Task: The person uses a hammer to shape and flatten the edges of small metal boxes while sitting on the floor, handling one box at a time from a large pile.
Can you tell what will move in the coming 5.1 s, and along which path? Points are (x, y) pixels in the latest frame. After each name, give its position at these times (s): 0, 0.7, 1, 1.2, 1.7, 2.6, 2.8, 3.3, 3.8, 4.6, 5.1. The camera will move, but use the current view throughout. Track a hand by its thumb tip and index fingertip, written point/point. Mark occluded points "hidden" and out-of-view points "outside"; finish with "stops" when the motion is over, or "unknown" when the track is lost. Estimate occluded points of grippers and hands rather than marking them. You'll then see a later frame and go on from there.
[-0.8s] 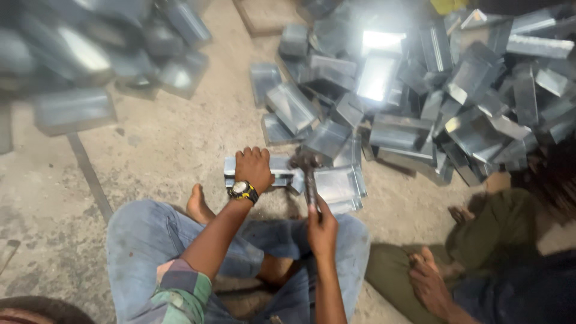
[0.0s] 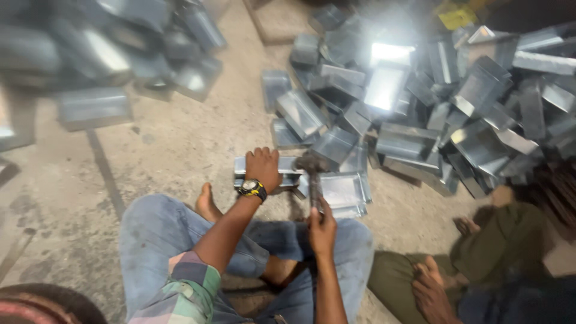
ball-peen hammer: (314, 183) (290, 177) (291, 176) (324, 182) (321, 173) (344, 168) (271, 169) (276, 170) (352, 163) (323, 181) (328, 181)
small sheet-metal box: (268, 171) (282, 165) (282, 163) (270, 166) (277, 167) (287, 168) (286, 168) (285, 169) (271, 165) (269, 161) (255, 167)
left hand: (276, 170)/(274, 157) (260, 177)/(254, 161) (260, 175)/(253, 159) (260, 161)/(262, 151) (272, 156)/(272, 152) (259, 180)/(256, 165) (258, 179)/(256, 166) (257, 176)/(253, 159) (267, 156)/(267, 153) (251, 167)/(242, 147) (257, 167)/(259, 155)
right hand: (314, 206)/(320, 194) (290, 202)/(301, 188) (291, 203)/(299, 190) (316, 214)/(334, 192) (315, 204)/(329, 181) (321, 201)/(346, 176) (281, 196)/(283, 174) (283, 198)/(290, 174) (339, 202)/(353, 181) (319, 215)/(329, 195) (324, 213)/(336, 191)

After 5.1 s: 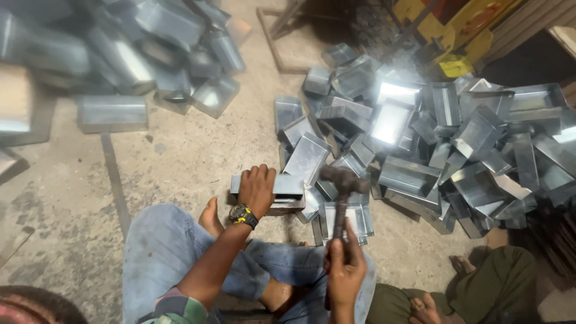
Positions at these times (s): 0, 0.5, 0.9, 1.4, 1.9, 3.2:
ball-peen hammer: (341, 207) (331, 194) (363, 214) (339, 207) (343, 212) (301, 213)
small sheet-metal box: (267, 187) (275, 187) (274, 188) (274, 184) (276, 182) (243, 179)
left hand: (269, 187)/(272, 175) (276, 184)/(279, 179) (277, 185)/(279, 179) (277, 181)/(278, 177) (261, 183)/(260, 166) (229, 193)/(232, 197)
right hand: (335, 238)/(348, 217) (322, 220)/(332, 205) (347, 247)/(363, 230) (329, 239)/(341, 222) (333, 241)/(347, 222) (298, 231)/(306, 219)

